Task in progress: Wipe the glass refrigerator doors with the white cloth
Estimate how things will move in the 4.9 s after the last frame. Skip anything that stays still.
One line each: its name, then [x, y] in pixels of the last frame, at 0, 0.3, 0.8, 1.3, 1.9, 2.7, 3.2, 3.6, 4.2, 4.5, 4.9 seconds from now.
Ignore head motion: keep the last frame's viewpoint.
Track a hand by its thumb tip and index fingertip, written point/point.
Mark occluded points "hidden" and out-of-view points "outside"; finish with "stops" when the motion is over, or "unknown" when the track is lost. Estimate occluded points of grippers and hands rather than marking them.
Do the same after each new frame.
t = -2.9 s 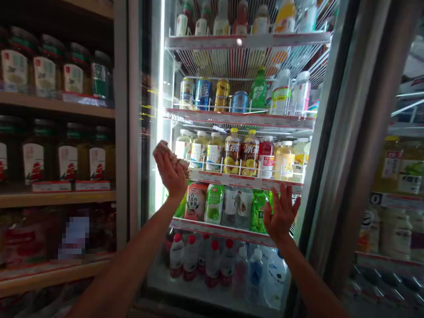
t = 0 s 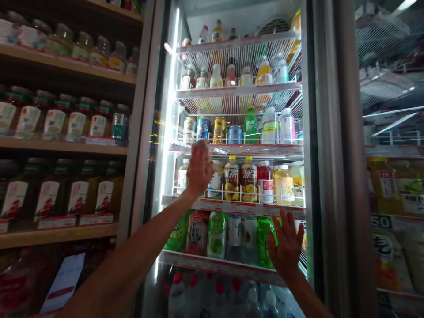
white cloth: [203, 152] [190, 150] [232, 172] [300, 171] [267, 177] [290, 193] [299, 202] [282, 207] [297, 212] [287, 220] [245, 238]
left hand: [215, 172]/[217, 154] [200, 165]/[197, 150] [232, 194]/[227, 171] [205, 190]/[196, 173] [204, 194]/[195, 177] [207, 209]/[200, 191] [208, 209]/[200, 191] [210, 217]/[202, 199] [212, 222]/[204, 203] [212, 221]/[204, 203] [212, 232]/[206, 213]
right hand: [270, 232]/[273, 216] [271, 231]/[274, 216] [227, 190]/[225, 172] [282, 170]/[301, 155] [252, 187]/[261, 169] [265, 201]/[273, 185] [274, 210]/[283, 194] [264, 222]/[266, 206] [272, 224]/[279, 208] [272, 236]/[274, 220] [250, 258]/[243, 242]

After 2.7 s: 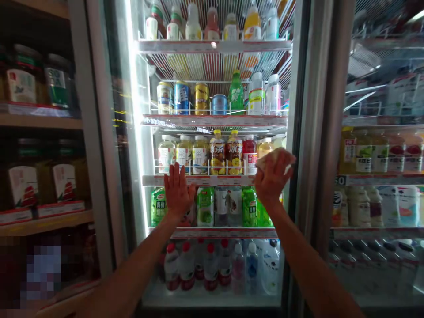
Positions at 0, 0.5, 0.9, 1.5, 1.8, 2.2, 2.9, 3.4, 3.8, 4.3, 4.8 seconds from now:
white cloth: [273, 161] [281, 169] [265, 175] [278, 177] [269, 185] [231, 205] [267, 202] [246, 210] [267, 213] [261, 224] [253, 234]
left hand: [193, 184]/[183, 166] [194, 184]/[183, 166] [196, 191]/[187, 174] [199, 195]/[189, 178] [198, 195]/[189, 178] [200, 204]/[192, 188] [201, 212]/[192, 195] [200, 222]/[194, 206] [201, 230]/[194, 214] [202, 240]/[195, 223] [202, 250]/[196, 232]
right hand: [250, 171]/[258, 155] [258, 178]/[267, 163] [249, 190]/[251, 175] [255, 191]/[263, 176] [255, 201]/[257, 187] [236, 221]/[230, 209] [252, 219]/[254, 204] [241, 231]/[237, 217] [249, 231]/[249, 216] [250, 243]/[248, 228] [246, 253]/[243, 239]

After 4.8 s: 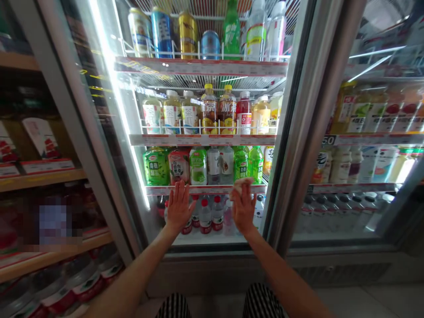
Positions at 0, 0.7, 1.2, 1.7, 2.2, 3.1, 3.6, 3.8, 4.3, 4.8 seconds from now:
white cloth: [242, 187] [227, 189] [228, 187] [205, 181] [172, 183] [132, 219] [154, 199] [161, 150] [175, 137] [200, 166]
left hand: [195, 201]/[188, 185] [185, 209]/[182, 194] [176, 211]/[169, 196] [165, 212]/[157, 197] [151, 214]/[144, 199] [116, 222]/[103, 207] [136, 200]/[124, 184] [141, 192]/[129, 176] [146, 184]/[133, 166] [174, 176]/[165, 157]
right hand: [235, 202]/[233, 191] [230, 206]/[225, 196] [227, 203]/[222, 192] [204, 200]/[196, 190] [181, 203]/[170, 196] [144, 222]/[131, 220] [165, 203]/[153, 199] [167, 178]/[158, 170] [182, 166]/[171, 155] [209, 181]/[199, 174]

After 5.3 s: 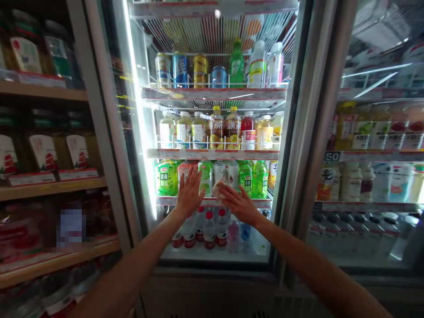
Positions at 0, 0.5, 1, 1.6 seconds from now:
white cloth: [221, 190] [238, 180] [273, 162] [280, 167]
left hand: [203, 187]/[202, 169] [214, 187]/[214, 169] [220, 185]/[221, 168] [213, 180]/[213, 163]
right hand: [230, 197]/[222, 191] [245, 192]/[238, 183] [265, 182]/[262, 170] [267, 183]/[269, 169]

